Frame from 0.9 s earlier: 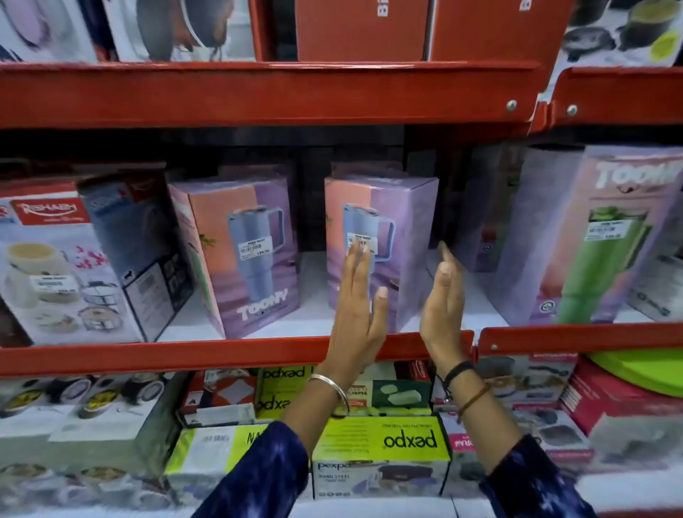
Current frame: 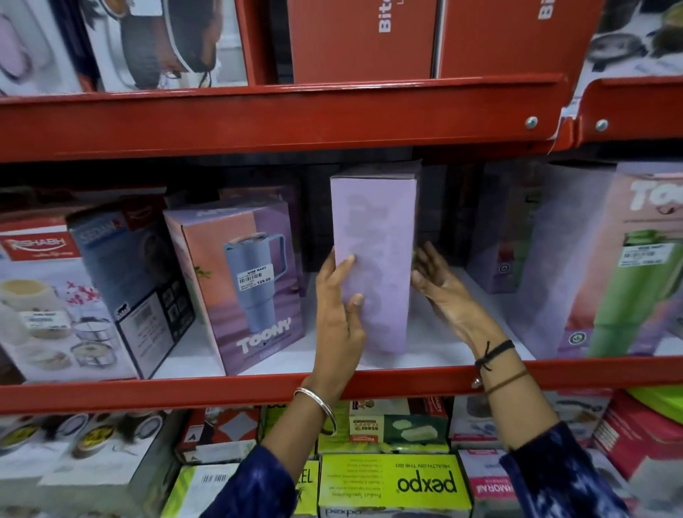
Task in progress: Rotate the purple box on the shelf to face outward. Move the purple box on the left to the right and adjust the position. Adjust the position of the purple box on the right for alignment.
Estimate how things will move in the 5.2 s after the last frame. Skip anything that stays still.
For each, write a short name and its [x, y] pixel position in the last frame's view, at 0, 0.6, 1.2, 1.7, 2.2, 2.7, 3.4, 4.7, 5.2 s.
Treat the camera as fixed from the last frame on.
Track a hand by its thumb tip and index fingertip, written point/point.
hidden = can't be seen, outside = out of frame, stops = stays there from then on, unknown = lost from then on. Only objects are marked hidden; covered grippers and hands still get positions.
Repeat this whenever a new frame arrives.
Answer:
purple Toony tumbler box: [376, 260] [388, 271] stops
purple Toony tumbler box: [240, 284] [240, 284] [240, 284] [237, 278] [230, 280] [229, 275] [240, 281] [225, 298] [225, 298]
left hand: [358, 290]/[348, 253] [353, 293]/[334, 251] [292, 313]/[294, 276] [185, 284]/[169, 257] [189, 282]/[203, 268] [143, 254]/[187, 244] [153, 288]/[184, 258] [208, 341]/[220, 282] [325, 292]/[335, 269]
right hand: [404, 279]/[420, 243] [419, 283]/[432, 266] [377, 302]/[390, 284] [204, 327]/[251, 279] [209, 320]/[259, 284] [220, 313]/[284, 249] [270, 300]/[292, 269] [408, 315]/[380, 296] [466, 284]/[430, 275]

